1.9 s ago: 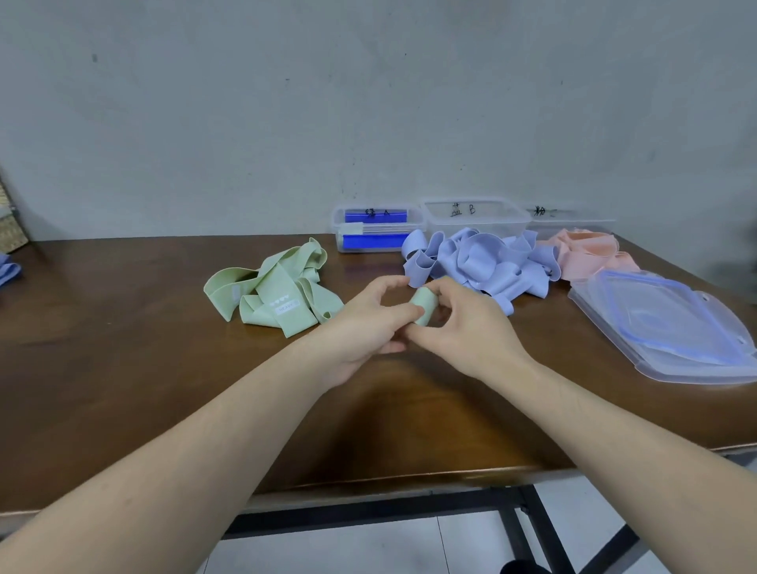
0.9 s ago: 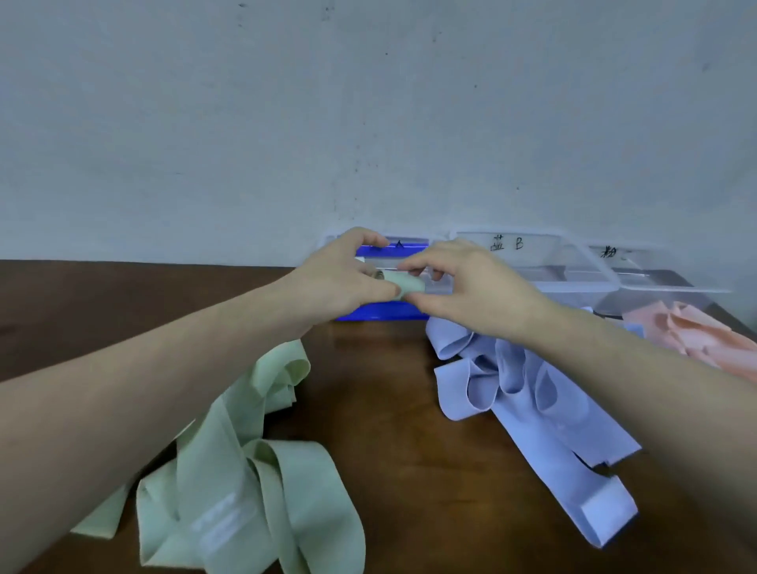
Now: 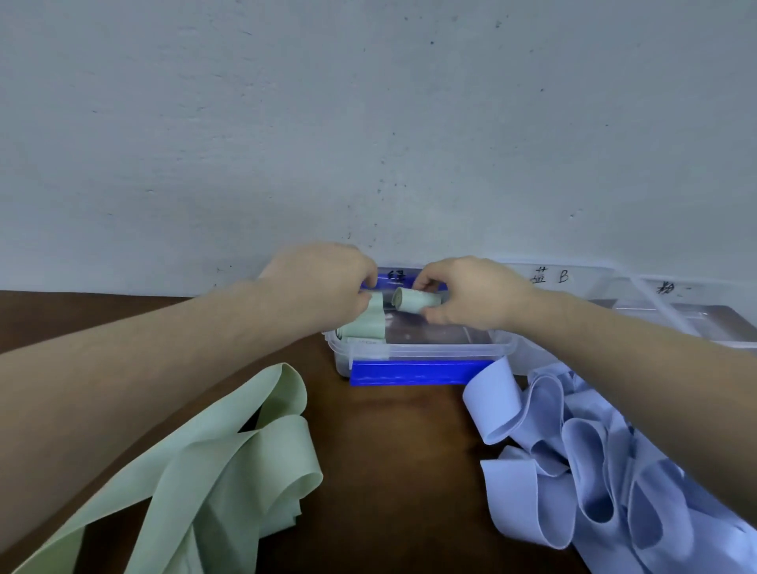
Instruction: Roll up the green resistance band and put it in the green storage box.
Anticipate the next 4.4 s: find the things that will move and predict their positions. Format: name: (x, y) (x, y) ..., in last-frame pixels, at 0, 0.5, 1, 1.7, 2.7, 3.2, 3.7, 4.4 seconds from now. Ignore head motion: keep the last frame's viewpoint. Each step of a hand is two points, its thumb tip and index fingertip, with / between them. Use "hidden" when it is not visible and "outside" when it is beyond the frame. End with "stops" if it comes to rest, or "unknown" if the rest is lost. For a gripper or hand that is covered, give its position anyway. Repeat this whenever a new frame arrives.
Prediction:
green resistance band: (418, 301) (403, 305) stops
green resistance band: (225, 485) (225, 485) (225, 485) (225, 485) (225, 485) (336, 469) (298, 539) outside
left hand: (369, 281)/(371, 278) (366, 298)/(365, 292) (363, 298)/(363, 294) (389, 315)/(396, 310) outside outside outside outside
right hand: (421, 313)/(412, 289) (399, 304)/(392, 281) (401, 312)/(399, 287) (425, 307)/(414, 295) outside outside outside outside

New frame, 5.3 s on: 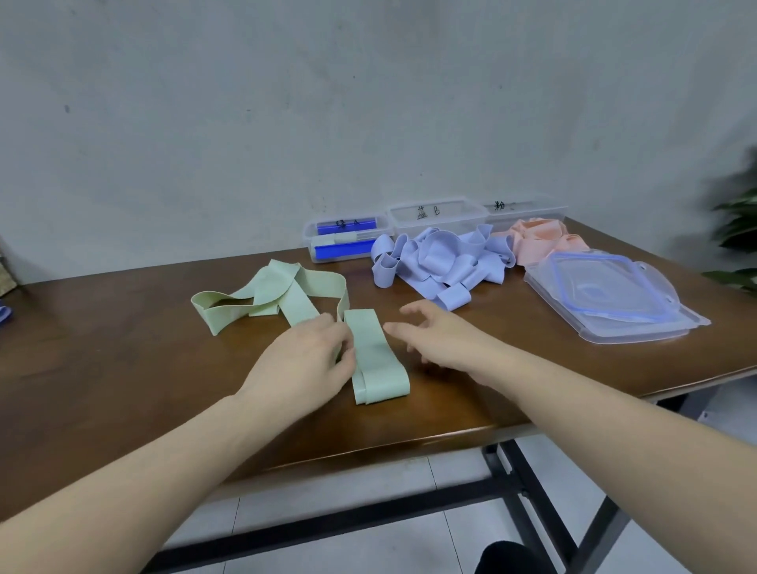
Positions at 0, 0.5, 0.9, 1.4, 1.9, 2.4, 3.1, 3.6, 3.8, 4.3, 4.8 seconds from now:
green resistance band: (375, 356) (395, 349) (413, 355) (411, 349) (407, 353) (408, 361) (404, 361) (404, 362) (404, 360) (400, 354) (399, 350)
left hand: (357, 344)/(350, 354) (386, 340)/(382, 373) (383, 342)/(391, 326) (392, 343)/(408, 341) (402, 372)/(408, 368) (422, 424)/(422, 407) (415, 426)/(422, 414) (414, 418)/(421, 412) (416, 416)/(417, 412) (413, 404)/(417, 404) (415, 394)/(415, 394)
right hand: (383, 325)/(396, 314) (409, 350)/(392, 324) (430, 363)/(410, 351) (415, 338)/(410, 336) (429, 366)/(415, 361) (443, 418)/(428, 405) (437, 419)/(426, 415) (437, 414)/(433, 415) (437, 420)/(429, 411) (431, 398)/(424, 403) (426, 399)/(417, 394)

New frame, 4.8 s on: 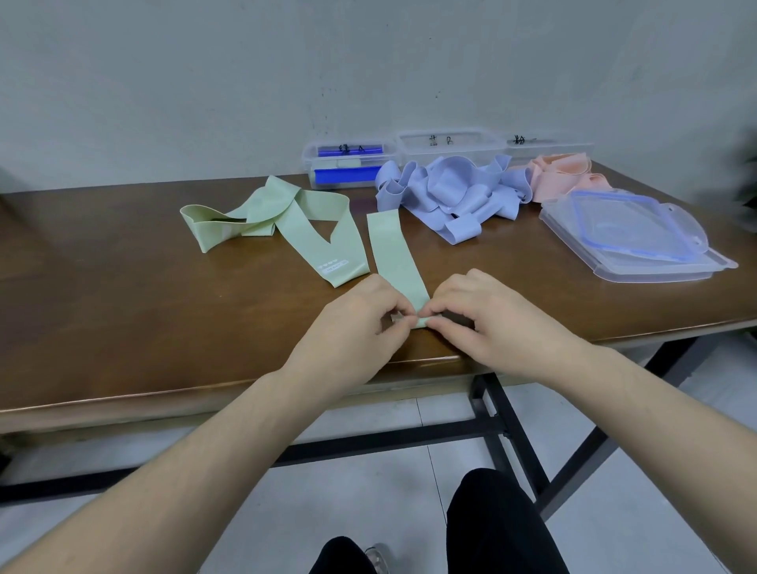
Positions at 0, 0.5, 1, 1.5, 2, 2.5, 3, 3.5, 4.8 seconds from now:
green resistance band: (401, 272) (399, 270) (399, 271) (395, 274) (395, 270) (393, 263) (408, 291) (405, 290) (404, 280)
left hand: (416, 316)/(415, 316) (409, 305)/(413, 300) (401, 309)/(408, 301) (398, 297)/(403, 286) (395, 291)/(396, 280) (392, 290)/(392, 271) (401, 314)/(410, 306) (399, 313)/(405, 296) (391, 299)/(400, 280)
right hand: (426, 322)/(416, 319) (426, 313)/(411, 305) (426, 308)/(410, 298) (428, 309)/(406, 296) (421, 299)/(406, 286) (411, 291)/(400, 274) (427, 317)/(413, 302) (426, 316)/(409, 299) (415, 296)/(405, 279)

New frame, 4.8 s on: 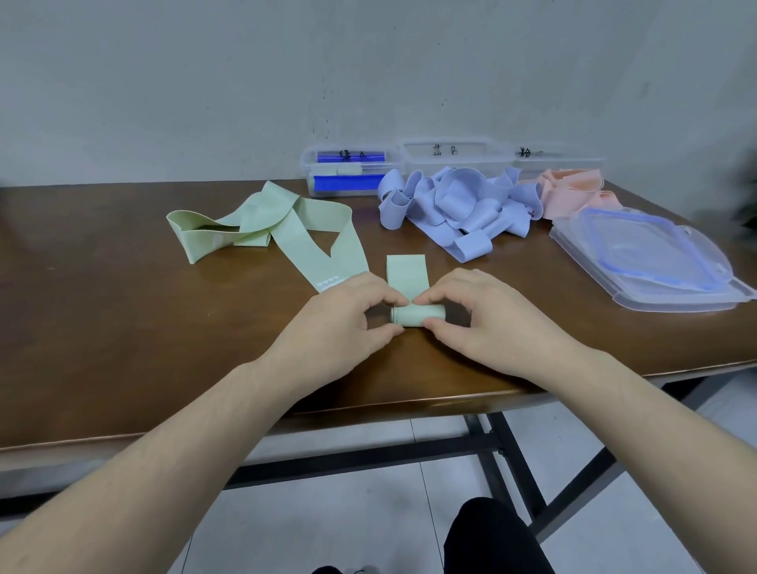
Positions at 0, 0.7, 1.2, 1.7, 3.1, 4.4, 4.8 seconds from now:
green resistance band: (414, 304) (414, 296) (413, 289) (413, 285) (419, 324) (411, 287) (411, 238)
left hand: (400, 325)/(409, 304) (403, 309)/(410, 293) (401, 294)/(409, 279) (403, 292)/(409, 269) (415, 334)/(418, 305) (420, 287)/(426, 240) (415, 240)/(403, 194)
right hand: (425, 323)/(414, 302) (422, 309)/(414, 292) (421, 298)/(414, 283) (424, 299)/(413, 277) (428, 334)/(418, 311) (399, 324)/(425, 272) (398, 258)/(396, 212)

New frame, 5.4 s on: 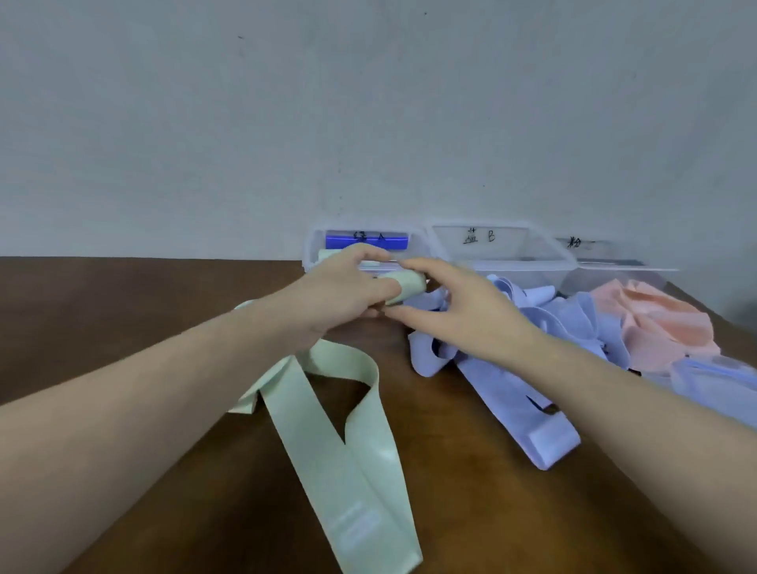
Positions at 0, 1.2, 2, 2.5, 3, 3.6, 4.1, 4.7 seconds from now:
green resistance band: (403, 284) (367, 271) stops
green resistance band: (337, 456) (337, 456) (337, 456) (337, 456) (325, 433) (427, 522) outside hidden
left hand: (395, 286)/(393, 258) (343, 246)/(360, 250) (350, 243)/(366, 247) (321, 290)/(329, 281) (273, 348)/(291, 329) (369, 431)/(377, 408) outside unknown
right hand: (390, 309)/(390, 270) (372, 274)/(365, 264) (369, 254)/(373, 248) (327, 286)/(350, 292) (287, 383)/(316, 376) (397, 426)/(387, 388) outside unknown

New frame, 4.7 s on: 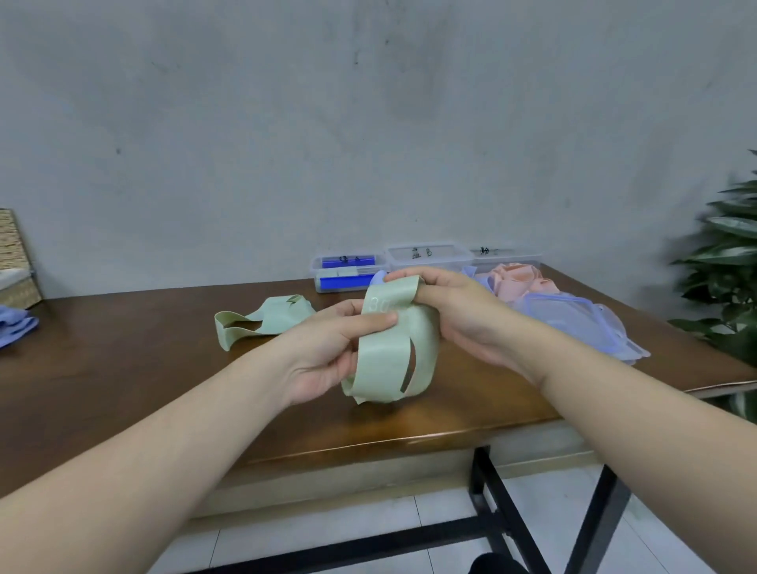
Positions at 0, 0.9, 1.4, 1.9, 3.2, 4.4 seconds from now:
green resistance band: (394, 340) (368, 370) (352, 366) (353, 369) (355, 365) (355, 359)
left hand: (399, 318)/(397, 309) (361, 289)/(366, 290) (339, 310)/(337, 304) (338, 336)/(345, 326) (353, 418)/(364, 405) (350, 395)/(361, 386)
right hand: (399, 290)/(383, 284) (355, 337)/(368, 341) (346, 340)/(352, 331) (367, 354)/(356, 345) (378, 410)/(369, 405) (376, 390)/(367, 391)

